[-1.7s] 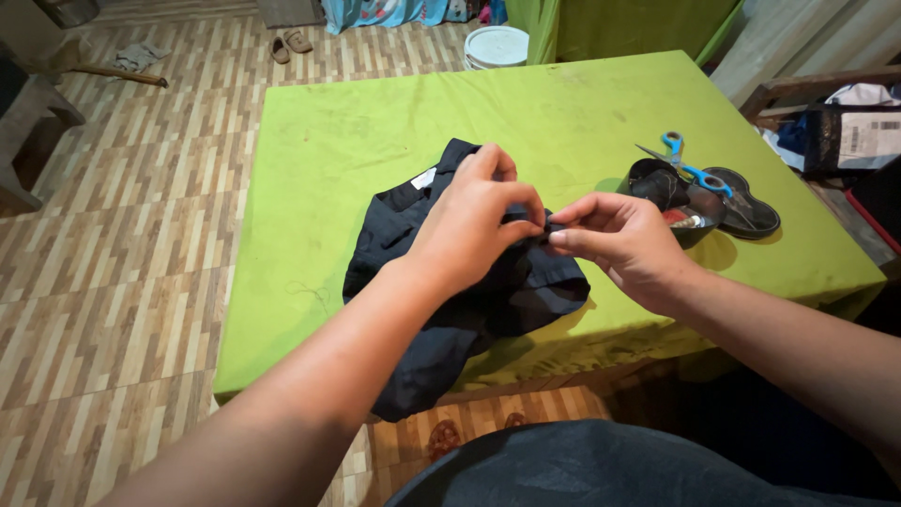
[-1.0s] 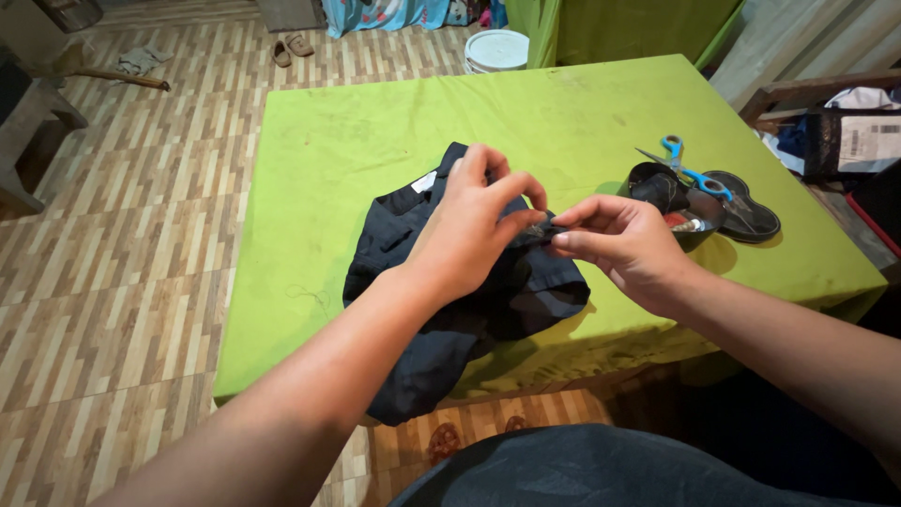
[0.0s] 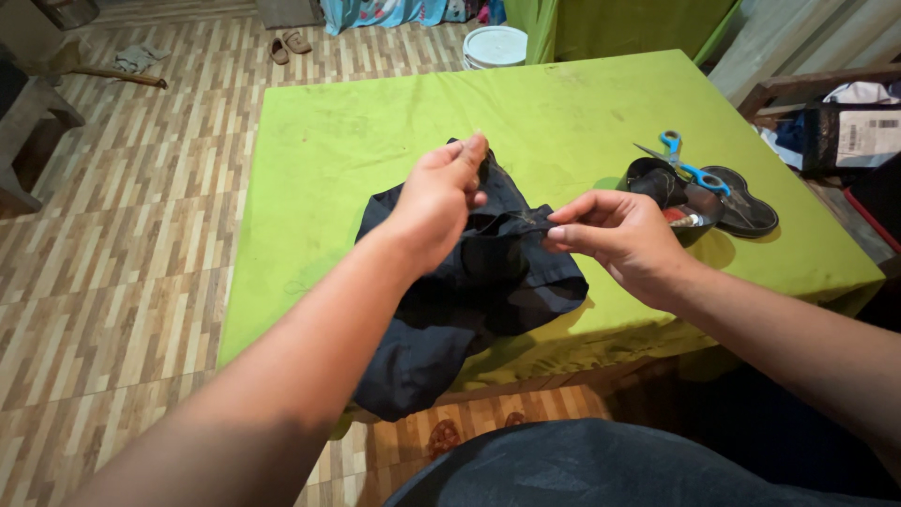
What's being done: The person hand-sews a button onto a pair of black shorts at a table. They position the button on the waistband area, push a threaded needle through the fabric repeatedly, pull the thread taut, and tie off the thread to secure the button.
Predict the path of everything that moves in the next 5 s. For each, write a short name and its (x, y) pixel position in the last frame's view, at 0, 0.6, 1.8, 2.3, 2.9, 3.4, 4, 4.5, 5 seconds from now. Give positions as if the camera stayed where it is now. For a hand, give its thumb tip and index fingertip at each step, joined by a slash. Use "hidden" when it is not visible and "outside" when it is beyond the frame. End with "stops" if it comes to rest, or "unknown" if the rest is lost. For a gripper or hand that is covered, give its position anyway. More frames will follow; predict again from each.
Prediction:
threaded sewing needle: (479, 152) (459, 138) (457, 114) (487, 100) hidden hidden (341, 45) hidden hidden
left hand: (484, 130)/(486, 159) (452, 134)/(473, 150) (457, 99)/(456, 122) (484, 105)/(463, 58) (471, 101)/outside (440, 54)/outside outside (492, 183)/(493, 175) (530, 234)/(534, 220)
right hand: (564, 233)/(558, 222) (566, 240)/(560, 229) (571, 231)/(567, 224) (565, 230)/(561, 223) (564, 227)/(563, 221) (562, 208)/(564, 200) (564, 207)/(568, 205) (560, 211)/(562, 202) (550, 200)/(542, 207)

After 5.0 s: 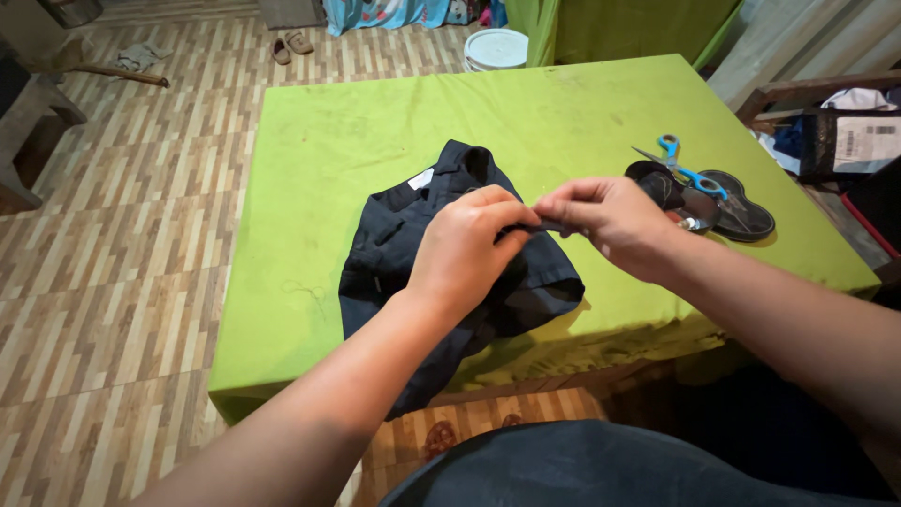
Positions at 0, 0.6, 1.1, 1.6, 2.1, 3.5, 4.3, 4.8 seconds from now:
threaded sewing needle: hidden (611, 131) hidden hidden hidden (620, 87) (760, 20) (743, 92)
left hand: (527, 236)/(531, 222) (521, 237)/(524, 219) (519, 249)/(524, 233) (529, 252)/(530, 239) (533, 254)/(534, 245) (504, 165)/(518, 161) (522, 161)/(537, 159) (503, 218)/(487, 207)
right hand: (548, 202)/(540, 209) (622, 119)/(608, 132) (542, 193)/(540, 215) (527, 243)/(540, 239) (519, 236)/(507, 238) (630, 88)/(650, 103) (756, 24)/(780, 49) (747, 89)/(755, 106)

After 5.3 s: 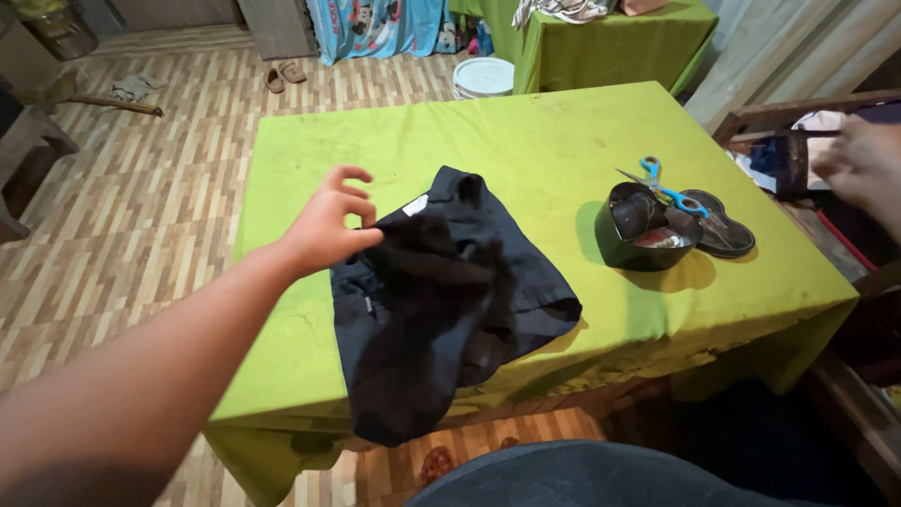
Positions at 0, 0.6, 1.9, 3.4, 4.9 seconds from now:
black shorts: (443, 299) (456, 304) stops
threaded sewing needle: hidden hidden (519, 156) (547, 157) (495, 216)
small dark button: hidden hidden (501, 209) (493, 203) (489, 223)
left hand: (375, 237)/(361, 235) (453, 232)/(449, 226) (473, 223)/(474, 216) (485, 211)/(467, 194) (478, 235)/(468, 231)
right hand: (813, 123)/(812, 135) (622, 190)/(611, 184) (534, 181)/(532, 173) (555, 161)/(546, 160) (515, 207)/(502, 206)

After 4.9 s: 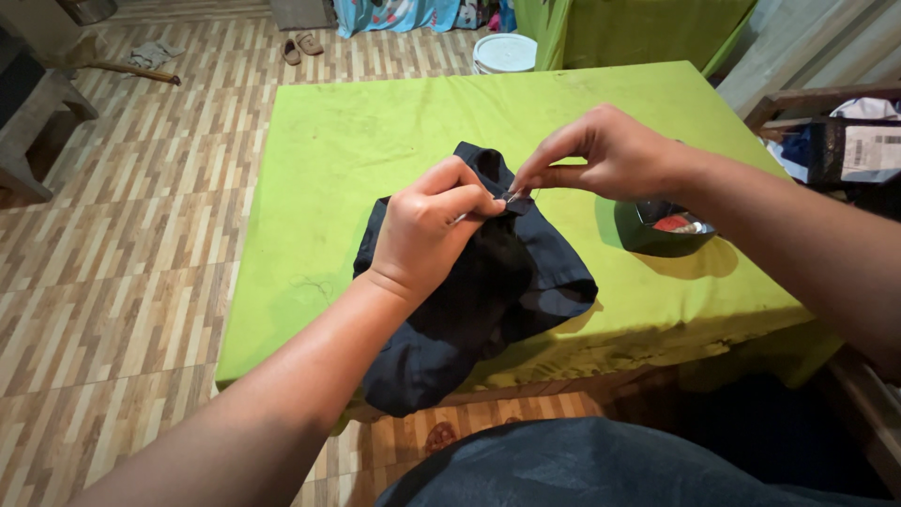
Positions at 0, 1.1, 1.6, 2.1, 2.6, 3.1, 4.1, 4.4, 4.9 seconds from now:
small dark button: (507, 200) (508, 200) (508, 198) (511, 193) (515, 196) (509, 190) (519, 178) stops
left hand: (495, 212)/(484, 208) (489, 215)/(486, 208) (490, 211)/(487, 204) (489, 208)/(489, 200) (497, 207)/(497, 191) (496, 185)/(500, 179) (518, 191)/(512, 170) stops

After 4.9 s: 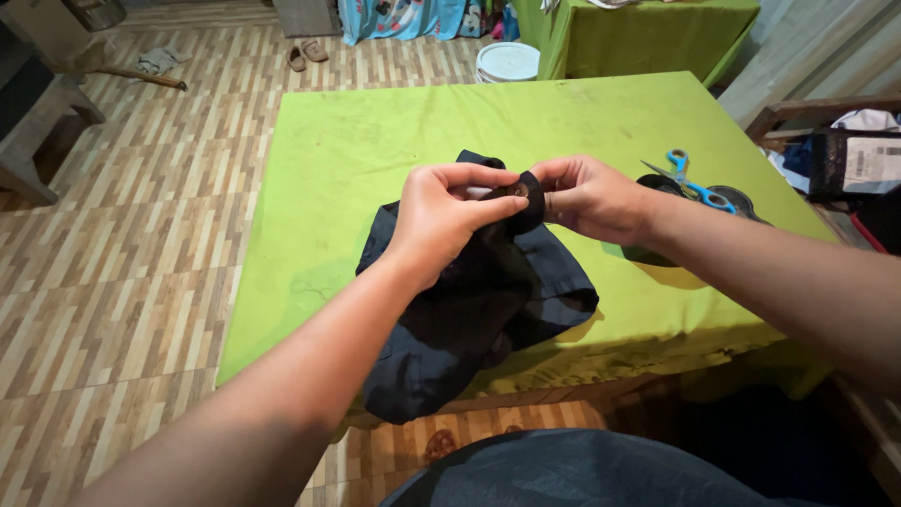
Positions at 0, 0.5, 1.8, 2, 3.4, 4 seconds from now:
small dark button: (520, 190) (521, 188) (512, 116) (511, 121) (514, 136) (515, 143)
left hand: (519, 203)/(513, 184) (518, 200)/(513, 181) (511, 128)/(510, 111) (509, 131)/(508, 116) (515, 149)/(511, 130) (515, 157)/(507, 138)
right hand: (535, 202)/(522, 195) (537, 199)/(526, 194) (522, 125)/(500, 117) (523, 129)/(502, 120) (532, 150)/(510, 143) (528, 156)/(507, 146)

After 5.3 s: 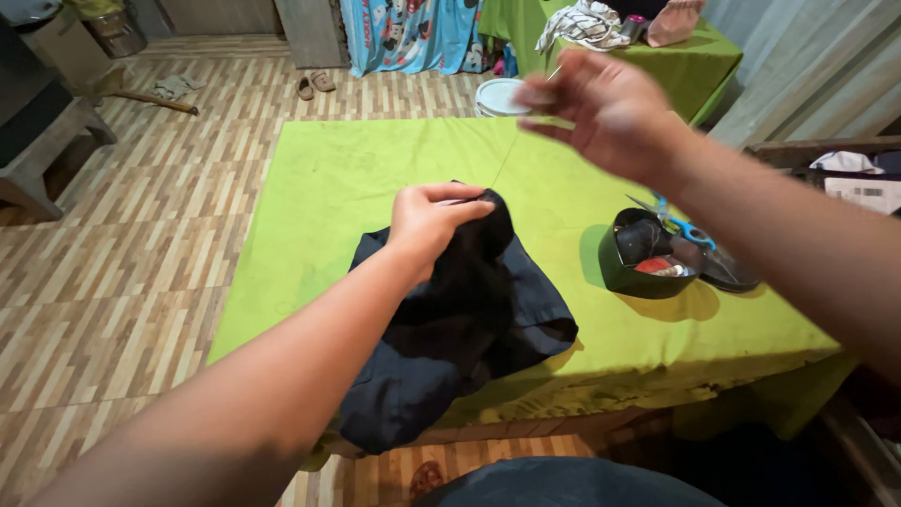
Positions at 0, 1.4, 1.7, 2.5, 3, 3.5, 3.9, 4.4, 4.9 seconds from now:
threaded sewing needle: (555, 73) (544, 203) (486, 209) (485, 206) (492, 205) (515, 212) (502, 219) (540, 116) (752, 59)
left hand: (487, 210)/(482, 197) (466, 214)/(471, 197) (469, 219)/(471, 198) (472, 215)/(472, 196) (479, 214)/(483, 190) (484, 226)/(506, 209) (495, 243)/(518, 246) (487, 255)/(518, 251) (469, 259)/(504, 255)
right hand: (565, 73)/(557, 80) (555, 192)/(536, 177) (502, 208)/(495, 211) (499, 207)/(494, 213) (503, 209)/(498, 214) (530, 206)/(512, 188) (515, 223)/(500, 223) (551, 120)/(544, 128) (760, 39)/(754, 49)

